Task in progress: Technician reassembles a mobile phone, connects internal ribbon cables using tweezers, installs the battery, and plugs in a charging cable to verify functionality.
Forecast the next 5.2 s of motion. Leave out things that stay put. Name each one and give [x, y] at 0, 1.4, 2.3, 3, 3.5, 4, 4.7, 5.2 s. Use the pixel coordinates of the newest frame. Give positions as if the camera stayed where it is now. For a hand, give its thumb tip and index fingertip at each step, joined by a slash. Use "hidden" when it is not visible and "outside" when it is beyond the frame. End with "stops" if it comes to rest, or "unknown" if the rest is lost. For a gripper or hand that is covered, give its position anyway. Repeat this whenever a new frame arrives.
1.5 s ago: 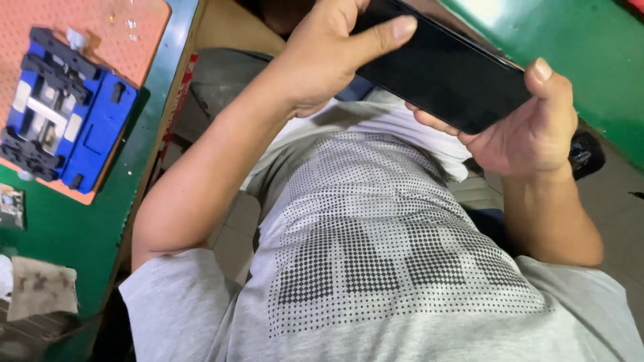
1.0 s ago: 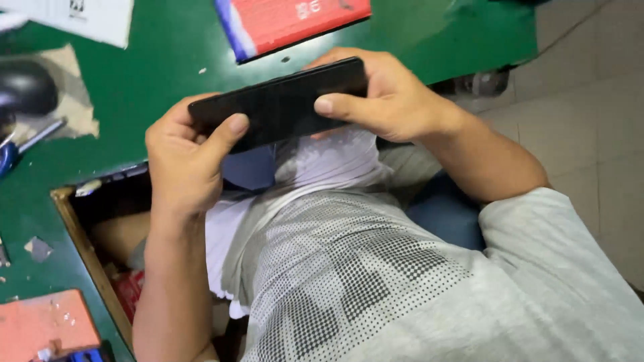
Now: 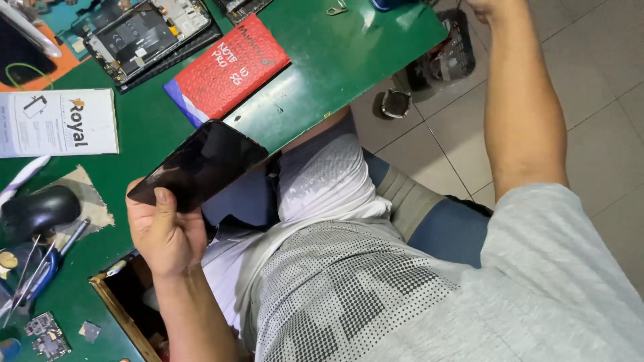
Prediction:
black smartphone with open back: [199, 167] [201, 205] [227, 223] [228, 215] [205, 201] [194, 139] [202, 139] [203, 138]
braided multi-head charging cable: hidden [314, 108] [321, 162] [325, 152] [332, 141] [313, 81] [324, 78] [324, 77]
left hand: [160, 187]/[154, 182] [162, 229]/[160, 225] [183, 229]/[185, 217] [183, 227]/[181, 221] [166, 219]/[162, 220] [148, 154]/[146, 150] [153, 160]/[151, 152] [156, 160]/[153, 152]

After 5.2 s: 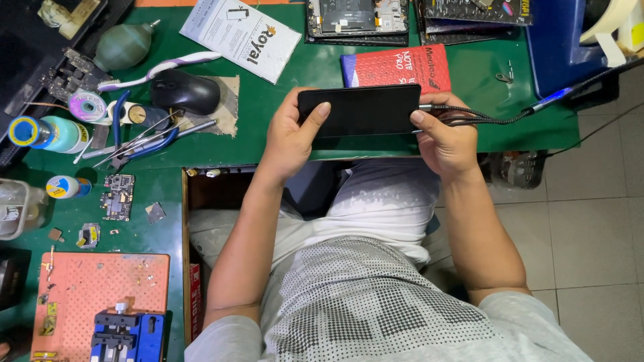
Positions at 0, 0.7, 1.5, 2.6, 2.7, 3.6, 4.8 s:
left hand: [323, 105]/[324, 97] [325, 105]/[324, 98] [340, 114]/[334, 98] stops
right hand: [418, 113]/[423, 99] [417, 114]/[423, 100] [424, 106]/[431, 91] stops

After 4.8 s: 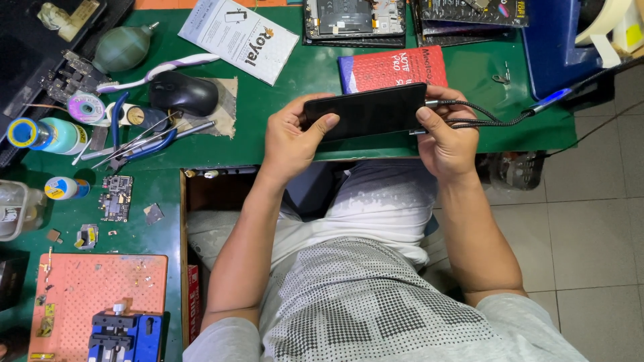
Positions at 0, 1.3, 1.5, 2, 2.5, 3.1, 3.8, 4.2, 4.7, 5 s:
black smartphone with open back: [364, 112] [376, 92] [399, 70] outside outside outside outside outside outside outside
braided multi-head charging cable: [500, 123] [464, 91] stops
left hand: [337, 115]/[329, 95] [340, 89]/[338, 54] [376, 61]/outside outside outside outside outside outside outside outside
right hand: [421, 110]/[431, 91] [498, 144]/[505, 125] [440, 80]/[451, 29] outside outside outside outside outside outside outside

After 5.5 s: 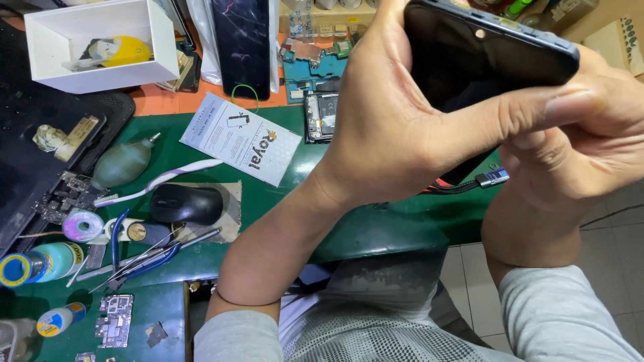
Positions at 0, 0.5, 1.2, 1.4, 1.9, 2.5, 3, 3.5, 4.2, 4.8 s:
black smartphone with open back: [478, 72] [482, 76] [485, 80] [486, 81] [413, 122] [425, 132] [442, 137] [435, 121] [454, 76] [530, 80]
left hand: [555, 104]/[497, 38] [569, 113]/[510, 50] [571, 117]/[499, 41] [564, 120]/[488, 41] [377, 182]/[401, 58] [412, 211]/[422, 79] [450, 234]/[438, 74] [428, 136]/[417, 58] [524, 143]/[465, 36] [505, 46]/[507, 11]
right hand: [534, 130]/[531, 126] [539, 134]/[530, 155] [542, 133]/[530, 156] [537, 138]/[531, 155] [417, 214]/[449, 123] [420, 201]/[428, 114] [458, 218]/[447, 111] [429, 202]/[447, 101] [492, 177]/[491, 112] [594, 94]/[586, 53]

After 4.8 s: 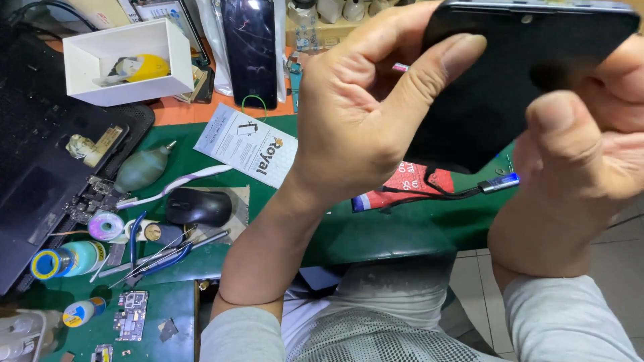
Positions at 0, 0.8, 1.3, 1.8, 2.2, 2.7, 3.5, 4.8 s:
black smartphone with open back: [498, 85] [495, 113] [492, 112] [484, 108] [347, 51] [389, 59] [403, 178] [365, 300]
braided multi-head charging cable: [453, 195] [453, 195] [453, 195] [453, 195] [480, 151] [465, 199] outside hidden
left hand: [468, 55]/[472, 24] [492, 87]/[487, 48] [494, 88]/[494, 51] [497, 78]/[491, 55] [218, 2]/outside [238, 15]/outside [334, 142]/[342, 109] [317, 293]/[379, 271]
right hand: [555, 97]/[555, 59] [535, 93]/[556, 65] [530, 85]/[554, 64] [535, 85]/[544, 60] [419, 129]/[477, 73] [487, 131]/[512, 126] [567, 251]/[591, 244] outside/[408, 349]

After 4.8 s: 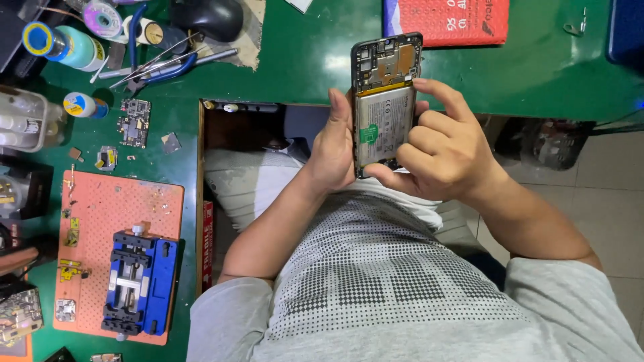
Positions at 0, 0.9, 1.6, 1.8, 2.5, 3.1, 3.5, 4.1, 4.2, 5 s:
black smartphone with open back: [385, 106] [387, 115] [398, 121] [390, 116] [404, 125] [403, 124] [393, 118] [393, 123] [391, 123] [387, 120]
left hand: [333, 93]/[406, 86] [340, 111]/[396, 85] [362, 123]/[409, 92] [347, 118]/[399, 90] [370, 134]/[417, 97] [371, 141]/[409, 97] [360, 140]/[402, 96] [362, 140]/[400, 96] [361, 139]/[397, 97] [358, 144]/[399, 96]
right hand: [366, 170]/[421, 161] [368, 168]/[414, 158] [375, 170]/[422, 151] [377, 183]/[418, 162] [380, 181]/[428, 158] [377, 195]/[424, 165] [376, 209]/[417, 175] [383, 205]/[403, 157] [374, 218]/[401, 177] [359, 226]/[399, 188]

